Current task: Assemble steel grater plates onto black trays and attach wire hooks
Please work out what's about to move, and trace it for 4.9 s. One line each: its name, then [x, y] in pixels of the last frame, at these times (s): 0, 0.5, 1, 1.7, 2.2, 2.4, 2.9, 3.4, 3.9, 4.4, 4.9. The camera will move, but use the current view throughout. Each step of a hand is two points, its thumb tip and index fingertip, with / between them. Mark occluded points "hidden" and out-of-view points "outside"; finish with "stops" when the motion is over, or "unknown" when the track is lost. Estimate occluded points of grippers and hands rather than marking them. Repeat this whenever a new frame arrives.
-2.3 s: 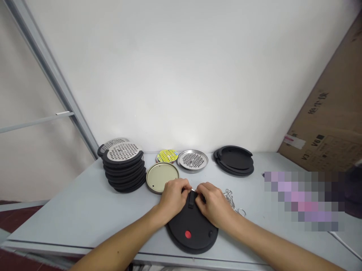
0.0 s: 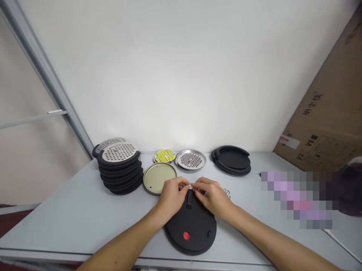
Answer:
left hand: [188, 186]/[192, 186] [186, 187]/[191, 188] [186, 184]/[190, 186] [188, 182]/[190, 187] [186, 185]/[190, 189] [186, 186]/[190, 188] [184, 187]/[190, 188] [184, 187]/[189, 189] [184, 190]/[190, 191] stops
right hand: [196, 189]/[188, 187] [196, 189]/[191, 193] [194, 185]/[188, 183] [194, 187]/[189, 184] [196, 189]/[190, 190] [196, 190]/[190, 190] [198, 191]/[194, 191] [199, 192]/[196, 194] [198, 192]/[196, 196] stops

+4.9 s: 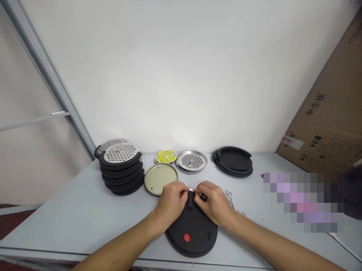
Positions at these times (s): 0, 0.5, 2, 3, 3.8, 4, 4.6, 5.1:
black tray with steel grater lid: [192, 224] [191, 224] [191, 225] [190, 224] [198, 230] [198, 231] [195, 232] [174, 218]
wire hook: [192, 190] [191, 191] [193, 192] [191, 186] [200, 185] [199, 186] [197, 181] [189, 181]
left hand: [185, 191]/[190, 194] [185, 192]/[190, 196] [189, 192]/[191, 197] [185, 189]/[194, 186] [205, 196]/[206, 192] [204, 194]/[207, 196] [199, 186]/[201, 192] [185, 172]/[190, 181]
right hand: [198, 194]/[197, 199] [198, 194]/[197, 200] [197, 194]/[196, 200] [200, 189]/[195, 189] [200, 174]/[204, 181] [197, 175]/[202, 182] [200, 174]/[203, 181] [195, 177]/[194, 174]

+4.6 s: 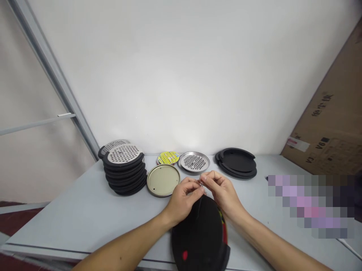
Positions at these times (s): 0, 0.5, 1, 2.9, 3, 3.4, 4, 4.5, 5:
black tray with steel grater lid: [200, 234] [177, 219] [191, 222] [148, 227] [146, 226] [135, 219] [104, 219] stops
wire hook: [201, 183] [193, 182] [187, 179] [171, 197] [169, 198] [159, 203] stops
left hand: [202, 188]/[205, 194] [188, 173]/[193, 183] [188, 179]/[191, 178] outside unknown
right hand: [203, 175]/[206, 183] [198, 178]/[197, 175] [195, 197]/[194, 201] [159, 210]/[164, 210] [159, 209]/[163, 212] [170, 212]/[170, 209] [189, 191]/[189, 194] [190, 189]/[191, 195] [193, 187]/[190, 189]

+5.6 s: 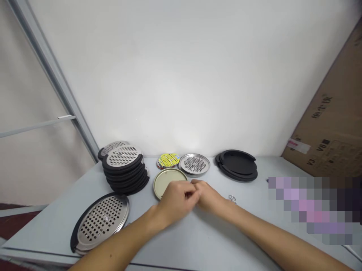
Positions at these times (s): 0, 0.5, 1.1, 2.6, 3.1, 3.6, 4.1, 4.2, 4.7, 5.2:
pale green round metal tray: [170, 184] [183, 195] [169, 188] [200, 223] [199, 227] [199, 229] stops
left hand: [197, 193]/[193, 203] [169, 181]/[171, 176] [157, 173]/[159, 174] [184, 197]/[187, 196] [187, 196]/[192, 195] [190, 201]/[191, 200] [191, 200]/[190, 201] [191, 200]/[190, 201] [190, 197]/[193, 201] [190, 199]/[193, 200]
right hand: [193, 197]/[189, 200] [198, 189]/[196, 182] [189, 184]/[188, 177] [212, 203]/[211, 203] [197, 200]/[190, 195] [199, 196]/[195, 200] stops

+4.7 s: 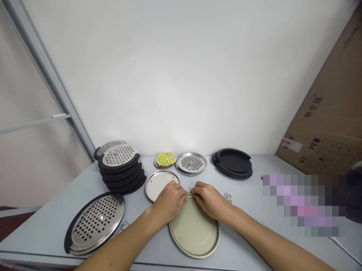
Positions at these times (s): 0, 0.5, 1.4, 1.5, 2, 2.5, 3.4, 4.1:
perforated steel plate with yellow side: [166, 159] [166, 159] [166, 157] [166, 157] [169, 155] [178, 152] [193, 213] [192, 226]
left hand: [186, 195]/[189, 199] [186, 197]/[189, 198] [175, 165]/[174, 163] [174, 164]/[173, 162] [171, 157]/[171, 160] [171, 146]/[171, 147] [188, 191]/[185, 194] [183, 203]/[181, 204]
right hand: [196, 194]/[192, 200] [195, 194]/[191, 200] [196, 195]/[193, 201] [196, 195]/[193, 201] [196, 195]/[192, 200] [196, 192]/[192, 193] [201, 188]/[198, 186] [200, 195]/[196, 191]

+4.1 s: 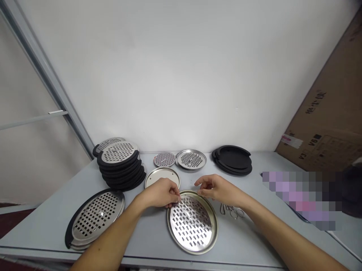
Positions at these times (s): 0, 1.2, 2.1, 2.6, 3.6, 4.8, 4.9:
left hand: [182, 199]/[180, 200] [185, 196]/[185, 193] [183, 195]/[185, 193] [184, 197]/[186, 196] [181, 194]/[186, 196] [178, 194]/[186, 199] [177, 194]/[187, 198]
right hand: [199, 191]/[195, 188] [201, 218]/[191, 196] [198, 226]/[189, 198] [195, 229]/[187, 200] [192, 226]/[187, 200] stops

